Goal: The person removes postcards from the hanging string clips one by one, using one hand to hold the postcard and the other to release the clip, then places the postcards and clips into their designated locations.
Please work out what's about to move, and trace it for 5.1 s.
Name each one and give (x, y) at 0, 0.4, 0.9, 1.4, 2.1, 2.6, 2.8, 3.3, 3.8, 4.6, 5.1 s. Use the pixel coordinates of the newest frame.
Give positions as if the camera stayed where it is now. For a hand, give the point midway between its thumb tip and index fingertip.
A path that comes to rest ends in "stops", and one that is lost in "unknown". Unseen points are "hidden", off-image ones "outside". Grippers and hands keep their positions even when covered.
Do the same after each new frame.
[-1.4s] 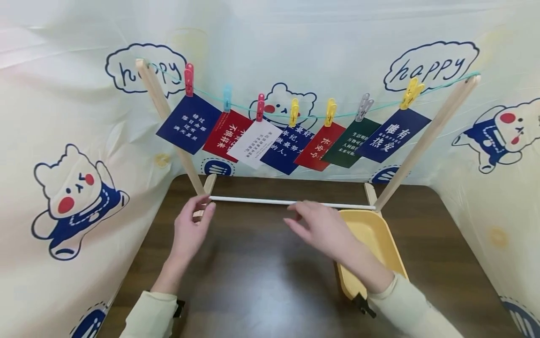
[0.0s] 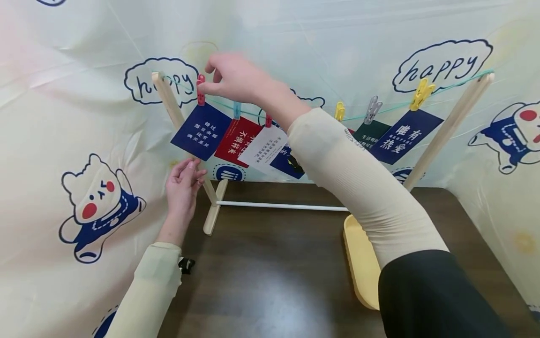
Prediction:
navy postcard with four short lines of text: (202, 131) (202, 134) (203, 138) (207, 139) (207, 137) (199, 140) (195, 143) (191, 153) (203, 166) (264, 220) (279, 252)
red clothespin: (201, 90) (208, 94) (209, 97) (206, 100) (204, 98) (205, 87) (203, 83) (210, 79) (240, 89) (289, 177) (318, 208)
left hand: (184, 159) (182, 156) (176, 154) (178, 137) (178, 133) (166, 140) (163, 143) (158, 157) (172, 171) (238, 223) (257, 252)
right hand: (194, 79) (190, 81) (194, 86) (191, 91) (187, 89) (186, 76) (186, 71) (195, 68) (227, 82) (279, 176) (308, 208)

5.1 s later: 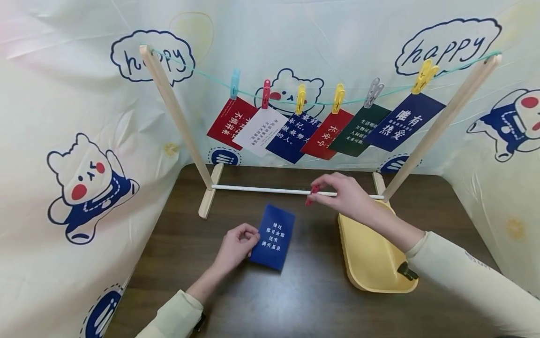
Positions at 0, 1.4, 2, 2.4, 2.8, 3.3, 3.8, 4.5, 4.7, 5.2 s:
navy postcard with four short lines of text: (273, 238) (279, 258) (279, 257) (279, 258) (279, 258) stops
red clothespin: (313, 194) (366, 252) (369, 259) stops
left hand: (252, 237) (256, 262) (256, 262) (257, 262) (257, 263) (251, 251) (228, 200) (202, 136) (203, 123) (208, 115)
right hand: (303, 194) (356, 252) (359, 255) (356, 248) (345, 243) (340, 231) (317, 192) (262, 102) (242, 73) (227, 72)

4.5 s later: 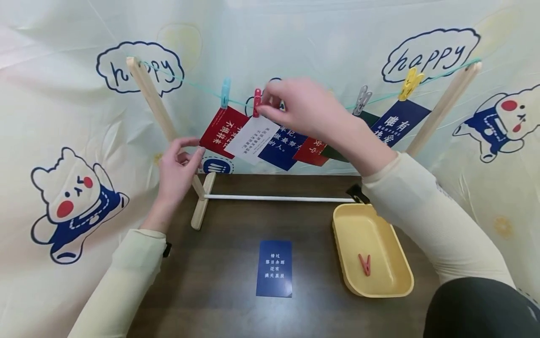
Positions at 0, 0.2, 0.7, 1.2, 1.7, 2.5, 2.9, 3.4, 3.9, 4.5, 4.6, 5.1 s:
red postcard with two lines of white text: (222, 131) (222, 131) (224, 132) (224, 131) (221, 132) (218, 133) (211, 140) (202, 153) (201, 169) (226, 200) (232, 207) (258, 239)
light blue clothespin: (225, 93) (225, 93) (224, 95) (225, 95) (225, 96) (228, 86) (227, 83) (239, 106) (268, 144) (304, 184) (310, 188) (339, 211)
left hand: (193, 145) (194, 132) (199, 124) (197, 126) (195, 126) (190, 131) (180, 140) (172, 154) (173, 171) (201, 198) (208, 205) (234, 237)
right hand: (254, 110) (233, 82) (217, 81) (214, 84) (217, 85) (221, 75) (222, 75) (235, 102) (265, 146) (300, 187) (305, 192) (333, 208)

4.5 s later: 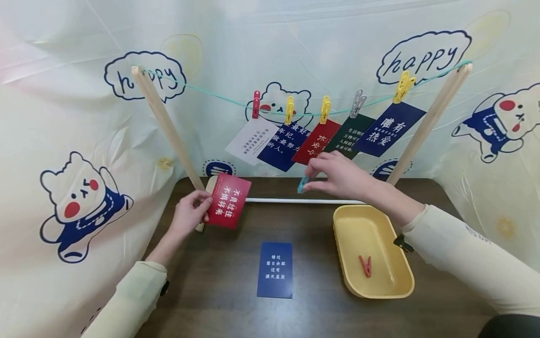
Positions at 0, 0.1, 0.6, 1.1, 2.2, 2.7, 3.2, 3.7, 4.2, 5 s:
red postcard with two lines of white text: (228, 201) (234, 208) (259, 239) (267, 257) (275, 267) stops
light blue clothespin: (303, 184) (309, 188) (338, 210) (354, 245) (358, 268) (352, 268) stops
left hand: (204, 199) (211, 206) (236, 238) (246, 256) (253, 266) (254, 266) (253, 264) (241, 229) (232, 184) (217, 139)
right hand: (298, 186) (303, 191) (332, 207) (347, 241) (350, 264) (349, 260) (346, 258) (335, 238) (304, 211) (254, 126)

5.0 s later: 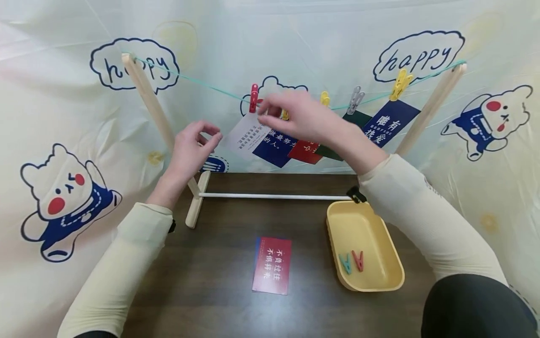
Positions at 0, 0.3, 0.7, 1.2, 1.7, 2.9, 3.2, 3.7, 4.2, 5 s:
white postcard: (247, 136) (247, 136) (249, 136) (246, 139) (247, 139) (233, 156) (229, 168) (241, 197) (260, 228) (276, 260)
red clothespin: (254, 99) (254, 99) (253, 99) (251, 103) (253, 102) (259, 102) (271, 132) (296, 165) (318, 196) (343, 226)
left hand: (212, 133) (219, 130) (223, 135) (218, 138) (218, 141) (205, 162) (204, 176) (216, 206) (236, 232) (255, 263)
right hand: (253, 120) (247, 86) (244, 87) (242, 96) (244, 95) (254, 99) (266, 131) (289, 167) (309, 201) (334, 231)

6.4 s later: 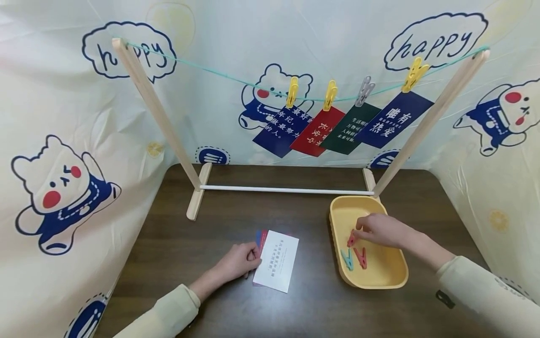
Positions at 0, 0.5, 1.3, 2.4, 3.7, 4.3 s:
navy postcard with large white text: (283, 131) (283, 131) (283, 131) (284, 134) (280, 136) (277, 141)
yellow clothespin: (292, 92) (292, 92) (292, 92) (292, 93) (295, 88) (301, 77)
left hand: (251, 263) (251, 243) (246, 169) (259, 130) (252, 135) (247, 141)
right hand: (346, 237) (340, 217) (327, 159) (285, 83) (291, 78) (300, 67)

